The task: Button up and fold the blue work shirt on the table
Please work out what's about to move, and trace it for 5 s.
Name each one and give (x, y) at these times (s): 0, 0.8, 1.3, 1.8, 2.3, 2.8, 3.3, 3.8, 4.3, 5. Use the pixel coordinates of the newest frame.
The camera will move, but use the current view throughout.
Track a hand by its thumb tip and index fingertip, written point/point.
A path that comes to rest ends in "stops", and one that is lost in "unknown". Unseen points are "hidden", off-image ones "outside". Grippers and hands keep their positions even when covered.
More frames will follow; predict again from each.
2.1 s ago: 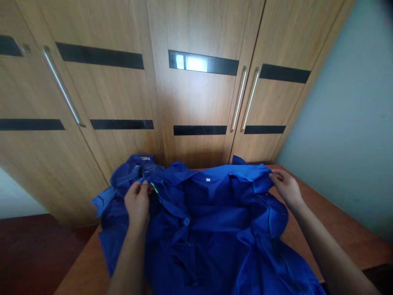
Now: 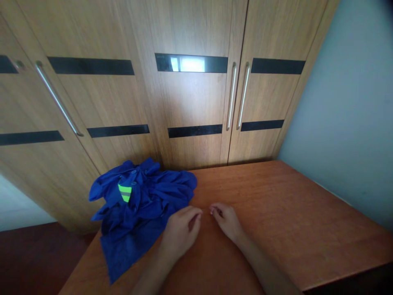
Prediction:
left hand: (198, 217)/(204, 217) (209, 222)/(212, 227) (209, 224)/(211, 230) (210, 224)/(212, 230) (209, 225)/(212, 230) (209, 228)/(212, 232) (210, 228)/(213, 232) (210, 228)/(213, 232) (210, 228)/(213, 232) (206, 238)/(211, 238)
right hand: (213, 209)/(209, 213) (211, 215)/(205, 220) stops

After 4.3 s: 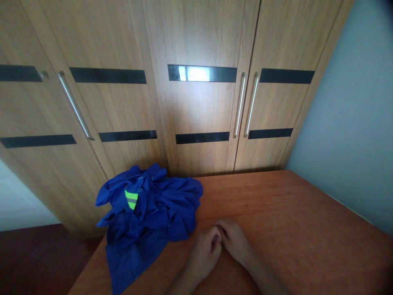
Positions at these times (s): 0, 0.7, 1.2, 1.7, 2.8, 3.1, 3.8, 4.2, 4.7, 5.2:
blue work shirt with reflective stripes: (152, 200) (152, 200) (154, 201) (156, 199) (211, 235) (217, 238) (215, 239) (216, 245) (203, 219) (218, 235)
left hand: (218, 241)/(221, 246) (215, 253)/(221, 253) (143, 187)/(127, 187) (147, 192)/(133, 184) (199, 187)/(197, 169) (201, 202)/(200, 185) (167, 183)/(169, 179) (165, 189)/(166, 188) (127, 129)/(128, 131) (186, 194)/(182, 184)
right hand: (219, 229)/(213, 233) (219, 228)/(214, 232) (219, 227)/(213, 230) (219, 226)/(212, 229) (237, 195)/(231, 183) (239, 190)/(237, 187) (261, 161)/(259, 166) (248, 184)/(247, 186) (274, 118)/(270, 118) unknown

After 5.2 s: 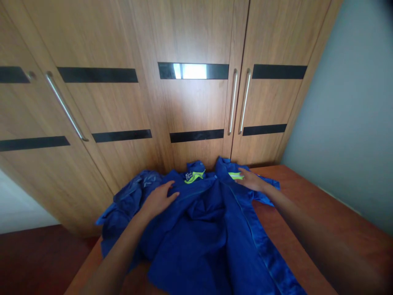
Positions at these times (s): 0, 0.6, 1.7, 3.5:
blue work shirt with reflective stripes: (212, 229) (210, 234) (196, 234) (197, 239)
left hand: (180, 192)/(177, 182) (146, 213)/(145, 210) (149, 204)/(150, 199) unknown

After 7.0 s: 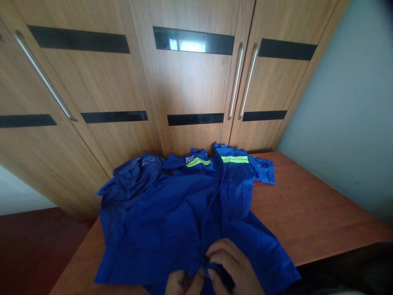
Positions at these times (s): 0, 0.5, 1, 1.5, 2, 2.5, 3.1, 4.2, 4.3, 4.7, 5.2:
right hand: (215, 271)/(209, 270) (219, 258)/(215, 261) (214, 246)/(213, 251) (216, 241)/(218, 248) (215, 236)/(216, 245) (215, 240)/(215, 247) (219, 251)/(211, 243) (213, 255)/(209, 259) (210, 242)/(205, 235) (213, 226)/(210, 231) (222, 230)/(221, 215)

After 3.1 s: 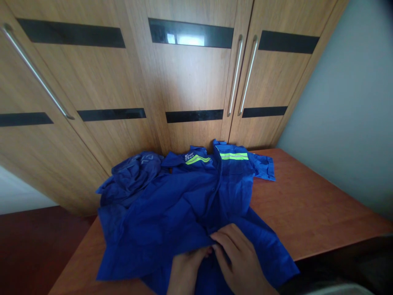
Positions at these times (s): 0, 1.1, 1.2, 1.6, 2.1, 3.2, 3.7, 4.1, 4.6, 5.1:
right hand: (218, 247)/(210, 240) (212, 251)/(209, 255) (210, 238)/(204, 232) (213, 223)/(209, 228) (221, 227)/(221, 212) (223, 216)/(222, 209) (220, 213)/(220, 206) (226, 209)/(224, 203) (219, 214)/(217, 213) (214, 219)/(212, 221)

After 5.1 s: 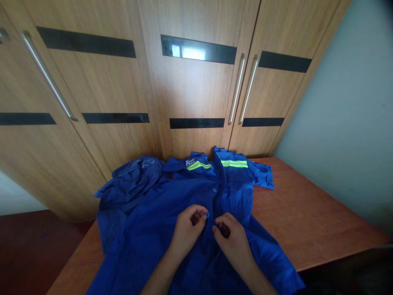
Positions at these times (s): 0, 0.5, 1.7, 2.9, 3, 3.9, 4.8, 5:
left hand: (206, 216)/(209, 215) (207, 219)/(214, 216) (210, 221)/(218, 220) (210, 217)/(214, 223) (211, 218)/(213, 222) (213, 210)/(216, 210) (211, 193)/(212, 195) (210, 193)/(212, 194)
right hand: (215, 226)/(213, 228) (219, 224)/(217, 225) (220, 222)/(217, 223) (218, 219)/(216, 225) (218, 217)/(217, 224) (220, 198)/(218, 195) (218, 195)/(216, 193) (218, 196)/(216, 192)

